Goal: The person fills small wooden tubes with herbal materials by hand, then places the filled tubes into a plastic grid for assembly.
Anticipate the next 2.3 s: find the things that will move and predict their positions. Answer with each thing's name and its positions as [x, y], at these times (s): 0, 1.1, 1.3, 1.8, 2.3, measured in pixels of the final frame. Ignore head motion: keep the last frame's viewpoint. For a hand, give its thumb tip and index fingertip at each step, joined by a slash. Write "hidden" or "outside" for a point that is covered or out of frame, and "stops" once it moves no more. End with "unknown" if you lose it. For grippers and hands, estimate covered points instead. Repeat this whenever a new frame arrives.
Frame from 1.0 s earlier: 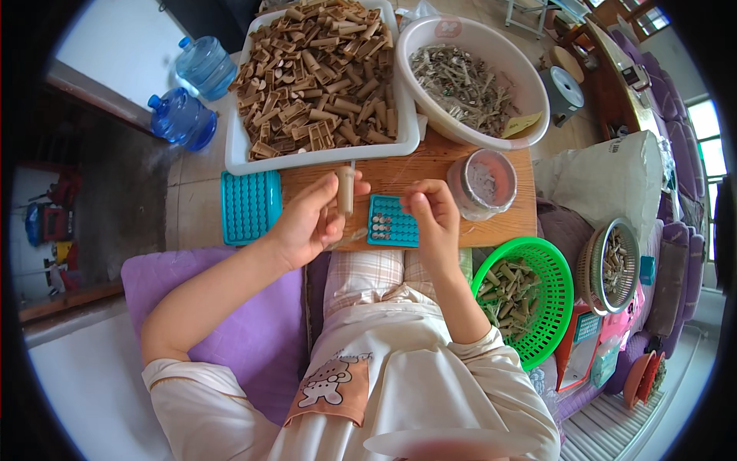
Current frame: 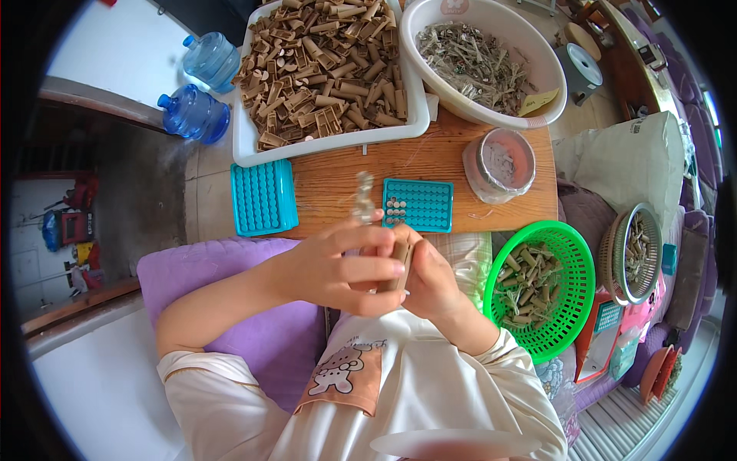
small brown tube: [395, 263] [451, 237] [459, 228] [426, 250] [515, 229]
left hand: [382, 274]/[395, 289] [457, 286]/[436, 197] [449, 288]/[416, 218] [437, 272]/[393, 243] [407, 245]/[397, 216]
right hand: [434, 242]/[376, 243] [498, 232]/[455, 210] [507, 231]/[474, 207] [436, 232]/[410, 215] [527, 243]/[518, 229]

